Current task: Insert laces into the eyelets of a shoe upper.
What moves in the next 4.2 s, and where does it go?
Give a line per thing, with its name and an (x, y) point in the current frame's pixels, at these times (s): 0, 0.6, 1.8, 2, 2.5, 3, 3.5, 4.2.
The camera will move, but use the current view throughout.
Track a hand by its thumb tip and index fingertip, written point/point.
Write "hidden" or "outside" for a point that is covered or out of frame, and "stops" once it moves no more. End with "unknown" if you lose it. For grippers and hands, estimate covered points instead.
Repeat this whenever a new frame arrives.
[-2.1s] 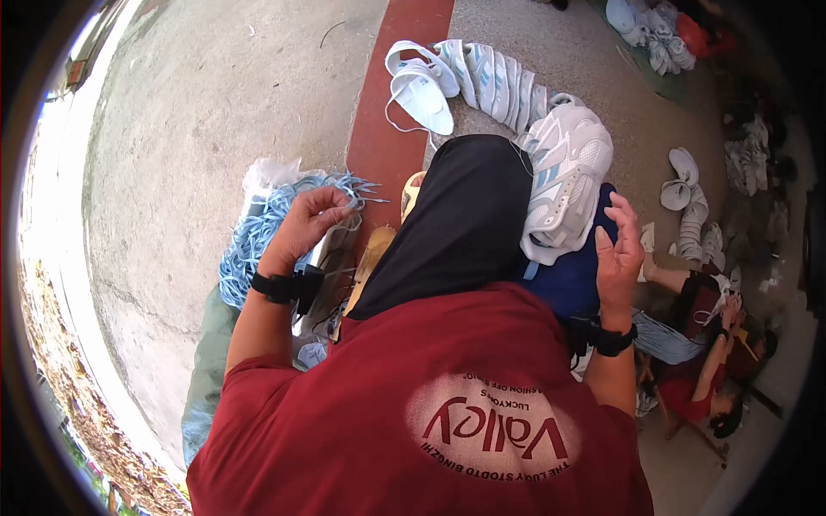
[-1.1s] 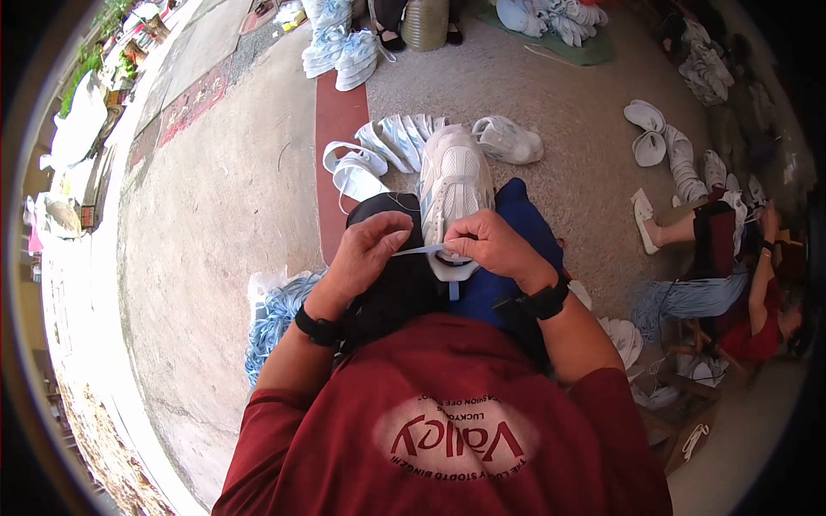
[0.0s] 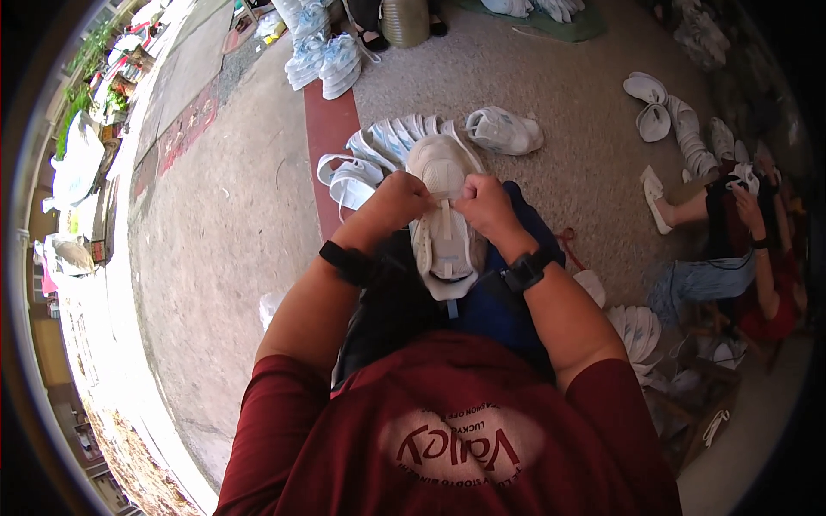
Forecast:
left hand: (430, 204)/(423, 208) (437, 206)/(434, 213) (433, 202)/(428, 209) (430, 198)/(431, 205) (427, 203)/(426, 203) (427, 210)/(423, 211) (441, 204)/(437, 192) (241, 235)/(247, 238)
right hand: (456, 202)/(467, 203) (452, 204)/(465, 203) (455, 205)/(465, 202) (456, 203)/(465, 201) (459, 208)/(456, 194) (460, 208)/(457, 197) (464, 199)/(463, 196) (633, 193)/(634, 194)

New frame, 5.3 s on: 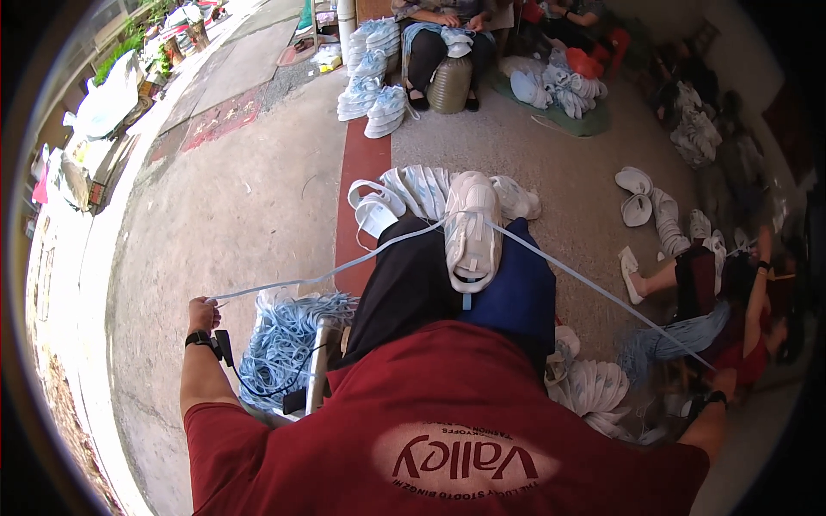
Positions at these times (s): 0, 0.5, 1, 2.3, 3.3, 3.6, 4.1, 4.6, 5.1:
left hand: (209, 302)/(212, 303) (209, 314)/(209, 322) (460, 244)/(460, 245) (473, 227)/(476, 222) (476, 231)/(476, 229) (474, 228)/(473, 225) (470, 265)/(467, 261) (469, 260)/(460, 255) (452, 257)/(450, 255)
right hand: (719, 370)/(719, 374) (496, 278)/(503, 282) (499, 221)/(499, 224) (481, 230)/(484, 228) (483, 225)/(484, 227) (482, 224)/(481, 224) (489, 227)/(485, 222) (489, 252)/(489, 273) (481, 221)/(490, 240)

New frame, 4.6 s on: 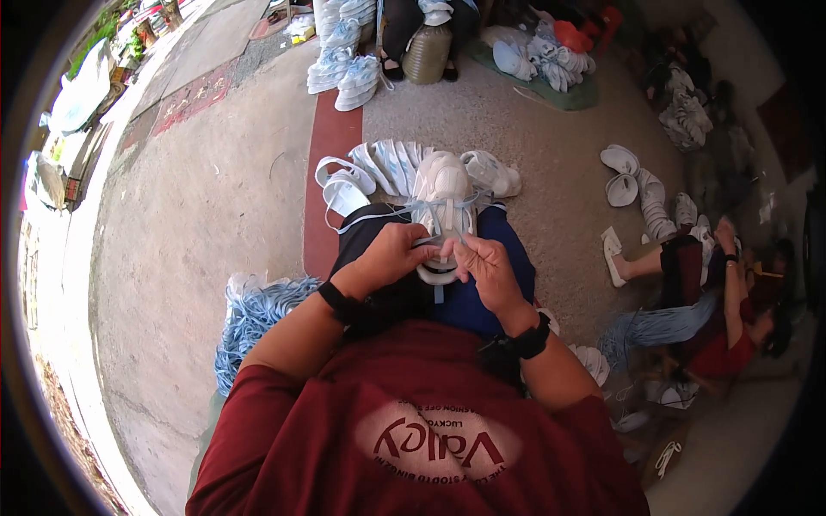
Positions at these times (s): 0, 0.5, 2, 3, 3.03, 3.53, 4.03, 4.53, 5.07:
white shoe upper: (444, 215) (444, 215) (443, 223) (444, 225) (443, 225) (440, 224) (461, 220) stops
light blue shoelace: (436, 209) (432, 219) (445, 202) (440, 205) (440, 206) (451, 240) (494, 258) (456, 239) (457, 264)
left hand: (437, 251)/(428, 245) (417, 249)/(415, 247) (435, 197)/(429, 198) (431, 209)/(430, 209) (432, 209)/(431, 208) (427, 208)/(438, 198) (485, 270)/(508, 251) (463, 225)/(484, 225) (462, 239)/(498, 234)
right hand: (454, 247)/(456, 269) (448, 209)/(459, 231) (454, 195)/(456, 201) (442, 211)/(449, 210) (442, 211)/(449, 211) (479, 309)/(487, 329) (521, 216)/(496, 221) (459, 232)/(435, 215) (460, 242)/(440, 232)

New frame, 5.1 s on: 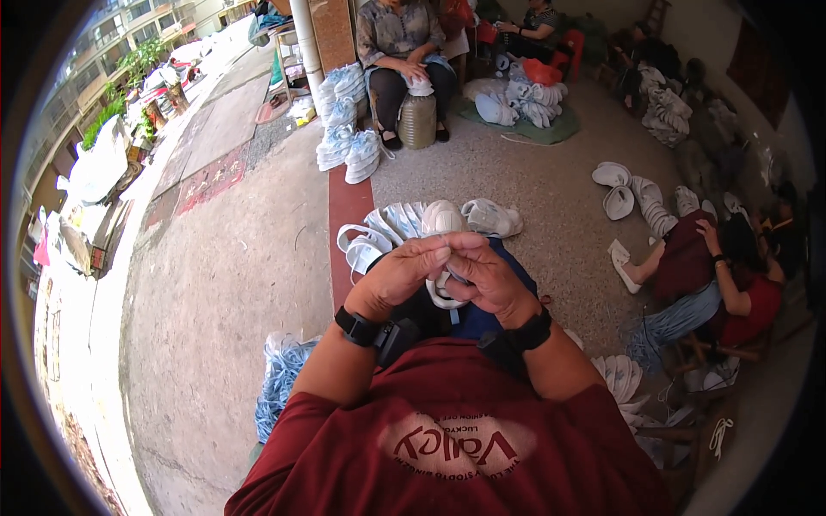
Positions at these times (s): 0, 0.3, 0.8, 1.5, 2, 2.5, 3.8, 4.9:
white shoe upper: (445, 239) (445, 239) (445, 239) (451, 253) stops
light blue shoelace: (452, 271) (451, 264) (458, 250) (499, 210) (454, 301) (449, 289) (457, 294) (449, 254)
left hand: (448, 248)/(478, 243) (455, 254)/(478, 249) (449, 254)/(451, 247) (453, 273)/(451, 252) (484, 305)/(465, 308) (480, 303)/(460, 314) (499, 332)/(478, 337) (293, 343)/(300, 350)
right hand: (451, 255)/(436, 251) (453, 256)/(436, 256) (452, 262)/(445, 286) outside/(684, 12) (480, 189)/(467, 193) (463, 240)/(456, 230) (449, 226)/(455, 230) (572, 334)/(575, 337)

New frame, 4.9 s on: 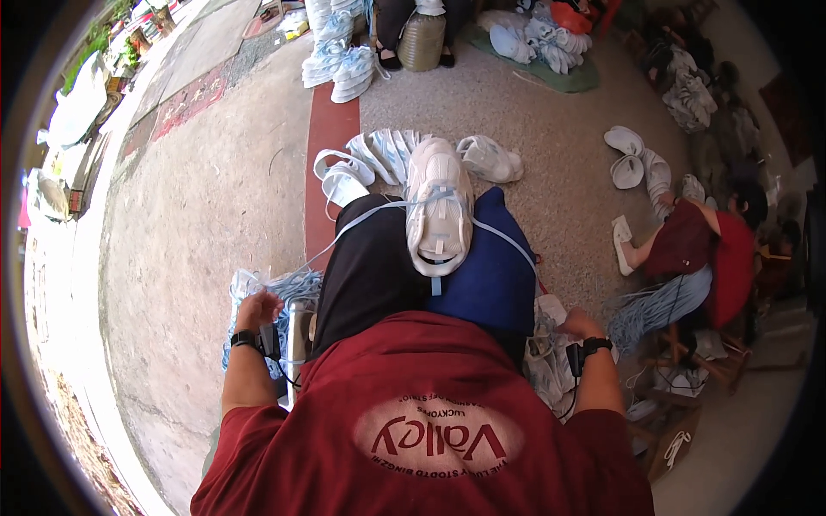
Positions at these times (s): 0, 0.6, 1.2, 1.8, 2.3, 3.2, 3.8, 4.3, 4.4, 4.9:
left hand: (258, 286)/(265, 294) (399, 202)/(396, 202) (200, 303)/(201, 303) (179, 359)/(178, 359) (261, 286)/(261, 296) (410, 200)/(406, 201) (426, 223)/(425, 221) (412, 189)/(413, 198) (445, 225)/(443, 229) (440, 205)/(437, 200)
right hand: (560, 310)/(562, 314) (482, 223)/(478, 218) (615, 345)/(610, 351) (622, 421)/(620, 422) (596, 367)/(596, 372) (461, 192)/(466, 200) (455, 193)/(462, 196) (475, 181)/(477, 191) (476, 184)/(478, 194) (459, 193)/(468, 195)

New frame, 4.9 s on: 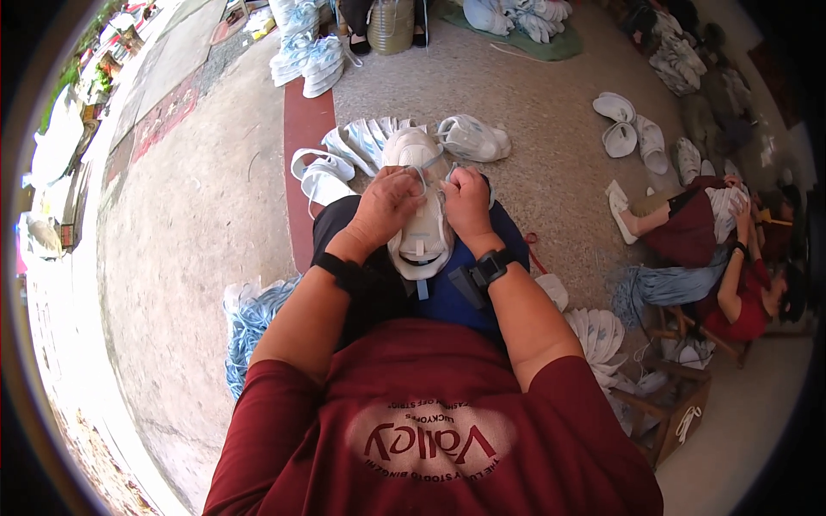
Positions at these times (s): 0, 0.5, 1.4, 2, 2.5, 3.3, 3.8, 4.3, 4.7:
light blue shoelace: (423, 178) (413, 178) (436, 177) (397, 193) (412, 183) (416, 180) (416, 183) (415, 185) (443, 214)
left hand: (419, 201)/(415, 196) (402, 193)/(398, 197) (430, 196)/(423, 195) (338, 220)/(342, 218) (390, 172)/(390, 177) (412, 183)/(404, 184) (409, 199)/(400, 197) (399, 196)/(400, 192) (431, 209)/(426, 204)
right hand: (440, 184)/(450, 185) (429, 180)/(437, 179) (442, 193)/(437, 188) (423, 197)/(421, 192) (416, 204)/(416, 188) (425, 191)/(419, 185) (415, 193)/(418, 191) (406, 237)/(412, 239) (427, 280)/(429, 291)

